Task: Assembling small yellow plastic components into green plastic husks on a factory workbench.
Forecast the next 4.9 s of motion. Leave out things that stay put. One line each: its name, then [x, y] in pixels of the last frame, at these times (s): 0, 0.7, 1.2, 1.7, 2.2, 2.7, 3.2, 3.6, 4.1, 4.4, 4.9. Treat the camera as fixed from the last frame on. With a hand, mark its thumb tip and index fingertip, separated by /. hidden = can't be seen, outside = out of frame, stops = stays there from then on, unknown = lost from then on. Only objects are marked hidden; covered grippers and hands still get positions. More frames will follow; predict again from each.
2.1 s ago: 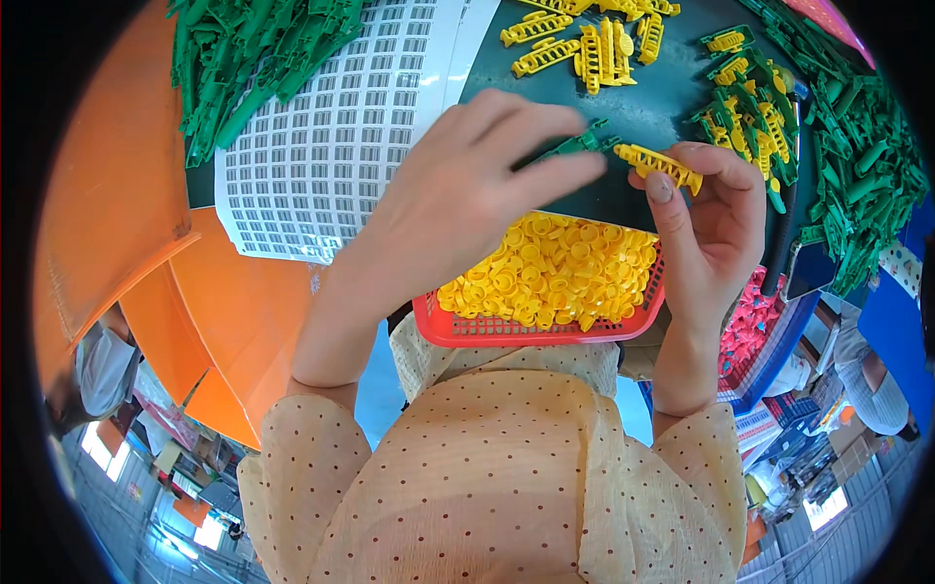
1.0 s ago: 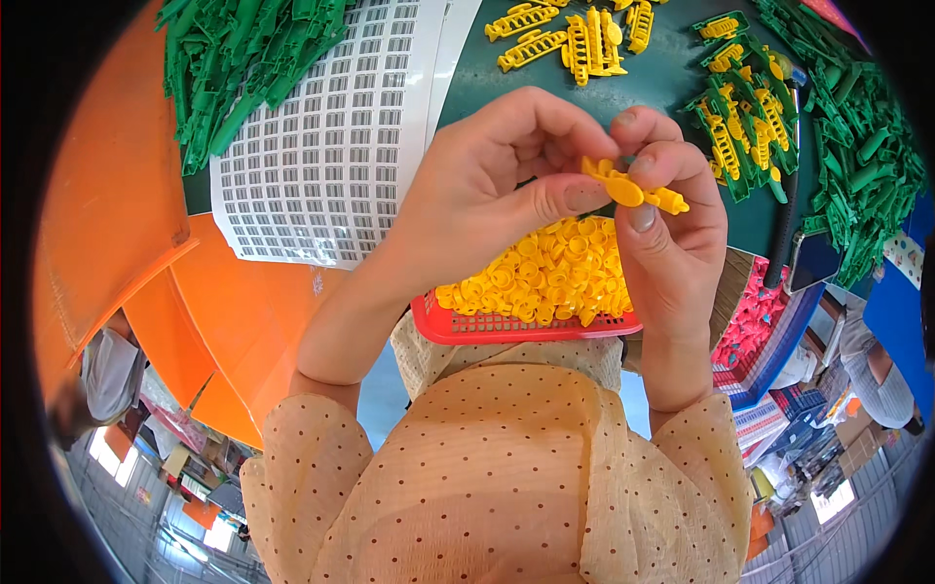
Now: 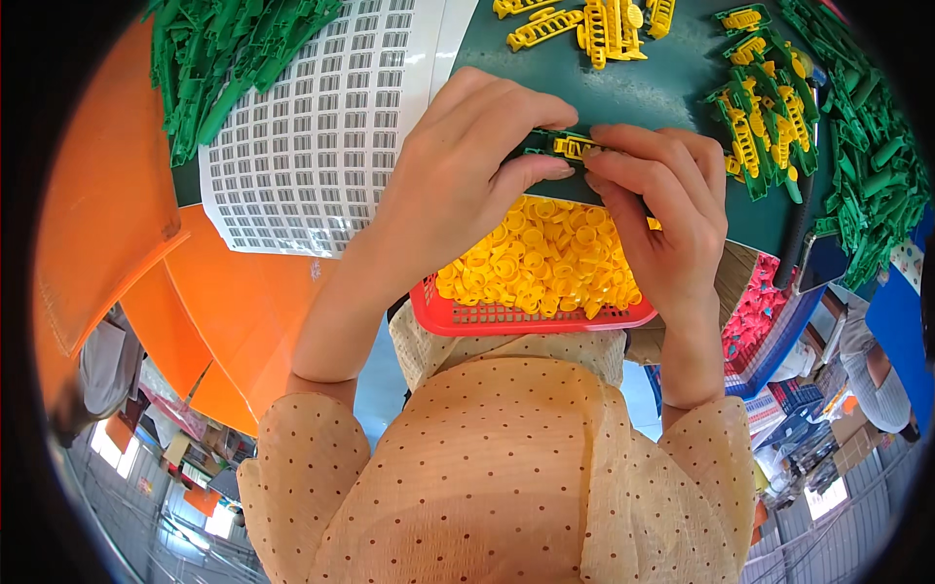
yellow plastic ladder piece: [587, 149] [582, 151] [594, 157] [588, 162] [583, 152] [787, 127] [782, 139] hidden hidden hidden hidden
green plastic husk: [558, 145] [568, 150] [582, 155] [575, 152] [572, 144] [791, 146] [787, 155] hidden hidden hidden hidden
yellow plastic ladder piece: [662, 15] [662, 15] [662, 15] [662, 15] [662, 15] [662, 15] [662, 15] outside [678, 44] [649, 161] [648, 159]
green plastic husk: hidden hidden hidden hidden hidden hidden outside [555, 101] [579, 129] [575, 138] [594, 108]
left hand: [548, 162]/[567, 117] [543, 163]/[558, 132] [535, 159]/[555, 143] [529, 162]/[554, 150] [531, 159]/[554, 146] [492, 48]/outside outside [498, 132]/[500, 119] [544, 179]/[539, 145] [527, 170]/[526, 134] [544, 176]/[576, 147]
right hand: [602, 178]/[596, 159] [593, 176]/[589, 161] [595, 175]/[598, 141] [589, 175]/[587, 147] [588, 169]/[590, 140] [774, 148]/[799, 127] [758, 130]/[777, 112] [655, 61]/[661, 23] [666, 75]/[676, 59] [648, 179]/[653, 141] [638, 175]/[646, 135]

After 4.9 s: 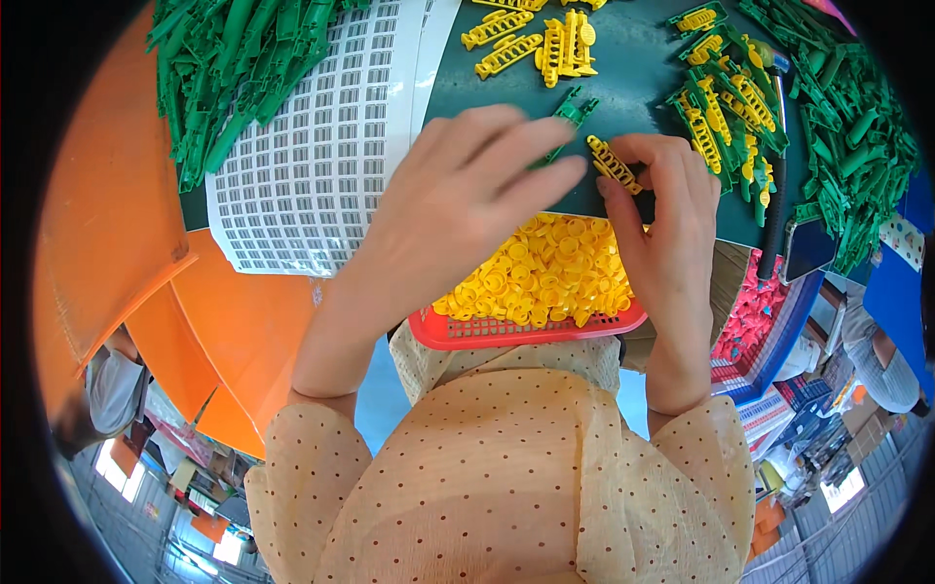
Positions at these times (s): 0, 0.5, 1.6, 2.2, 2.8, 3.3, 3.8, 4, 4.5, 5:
yellow plastic ladder piece: [614, 165] [635, 172] [525, 172] [541, 174] [531, 176] [561, 156] [742, 133] [741, 146] hidden hidden
green plastic husk: [562, 124] [549, 179] [504, 169] [525, 174] [520, 178] [546, 153] [747, 146] [749, 161] hidden hidden
left hand: [521, 190]/[548, 161] [538, 178]/[558, 139] [501, 183]/[506, 147] [499, 190]/[517, 163] [495, 186]/[508, 158] [495, 191]/[507, 150] [468, 148]/[475, 115] [452, 63]/[461, 37] outside [442, 22]/outside
right hand: [612, 183]/[614, 144] [624, 195]/[632, 162] [552, 186]/[529, 155] [550, 186]/[545, 161] [538, 194]/[532, 163] [579, 184]/[579, 136] [735, 142]/[749, 114] [722, 138]/[739, 111] [642, 120]/[647, 101] [589, 63]/[593, 29]

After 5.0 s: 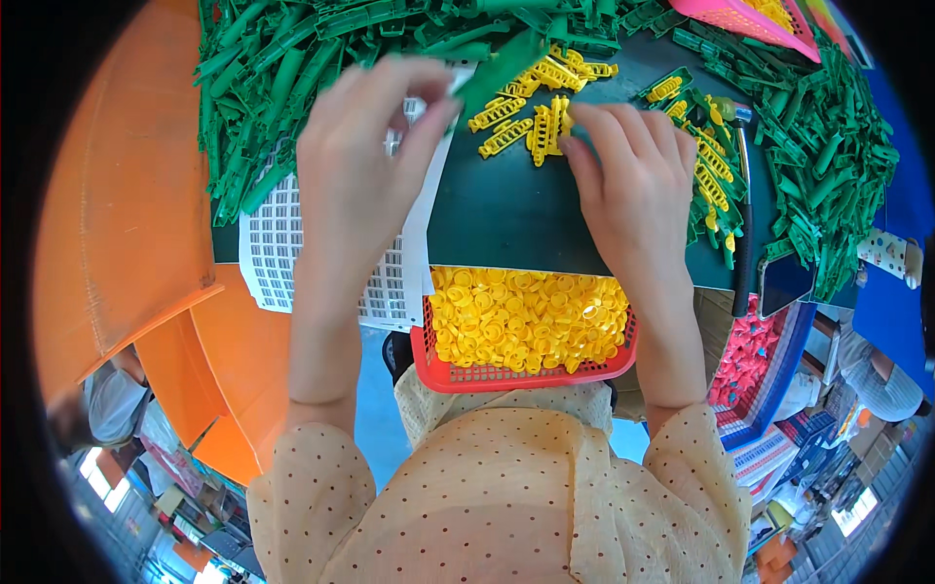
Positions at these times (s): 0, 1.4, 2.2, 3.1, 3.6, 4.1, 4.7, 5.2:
yellow plastic ladder piece: [541, 134] [553, 103] [521, 202] [572, 258] [560, 280] [562, 233] [531, 240] [536, 245]
green plastic husk: [501, 70] [507, 220] [507, 220] [507, 220] [507, 220] [507, 220] [515, 241] [522, 242]
left hand: [453, 112]/[444, 90] [466, 179]/[458, 128] [491, 213]/[488, 188] [516, 259]/[522, 227] [534, 293]/[533, 267] [510, 261]/[512, 219] [510, 255]/[515, 225] [500, 255]/[516, 239]
right hand: [572, 141]/[575, 112] [569, 119]/[570, 104] [531, 217]/[532, 182] [560, 284]/[591, 257] [551, 302]/[566, 261] [575, 251]/[562, 215] [553, 254]/[537, 225] [549, 254]/[537, 231]

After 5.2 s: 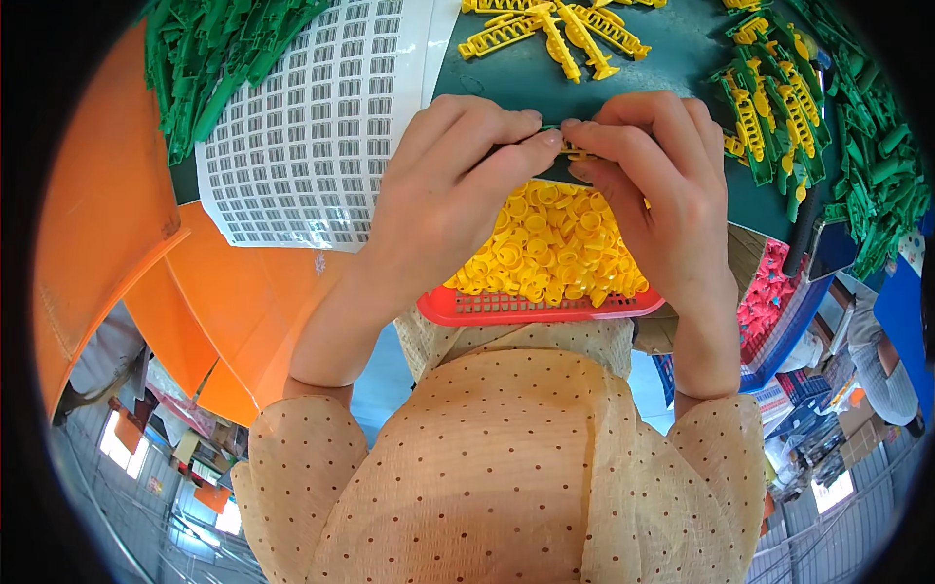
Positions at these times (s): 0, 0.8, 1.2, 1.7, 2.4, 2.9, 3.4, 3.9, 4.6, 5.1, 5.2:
yellow plastic ladder piece: [576, 149] [559, 147] [564, 144] [723, 96] hidden hidden hidden hidden hidden hidden hidden
green plastic husk: [561, 143] [554, 139] [554, 146] [752, 119] hidden hidden hidden hidden hidden hidden hidden
yellow plastic ladder piece: outside outside outside outside outside outside [751, 38] [652, 147] [547, 239] [616, 185] [639, 180]
green plastic husk: hidden hidden hidden hidden hidden hidden [560, 45] [564, 131] [564, 129] [603, 122] [602, 114]
left hand: [524, 160]/[548, 140] [520, 173]/[531, 155] [522, 165]/[540, 121] [511, 170]/[514, 97] outside unknown
right hand: [588, 162]/[577, 131] [577, 164]/[575, 137] [576, 166]/[575, 127] [708, 127]/[744, 90] [684, 22]/outside [648, 16]/outside [737, 78]/[757, 29] [643, 167]/[655, 124] [558, 264]/[561, 222] [610, 203]/[624, 168] [621, 194]/[637, 162]

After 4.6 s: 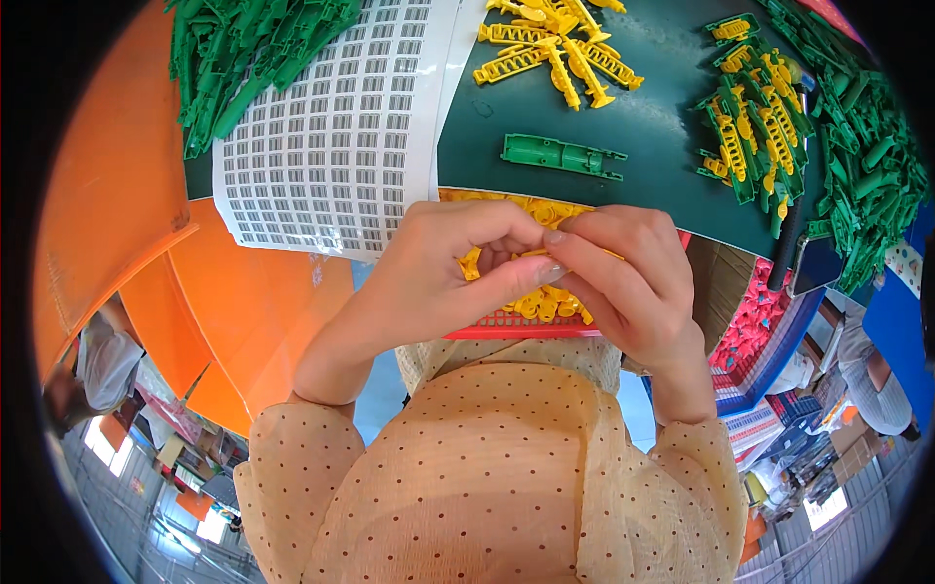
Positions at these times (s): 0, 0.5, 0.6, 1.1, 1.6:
yellow plastic ladder piece: [544, 253] [606, 205] [627, 201] [650, 188] [665, 177]
green plastic husk: [561, 155] [596, 148] [595, 141] [610, 152] [612, 176]
left hand: [532, 272]/[540, 252] [547, 225]/[563, 195] [570, 241]/[589, 213] [569, 179]/[587, 157] [560, 195]/[577, 177]
right hand: [552, 278]/[556, 238] [601, 223]/[614, 190] [611, 215]/[626, 185] [636, 201]/[655, 187] [644, 199]/[671, 190]

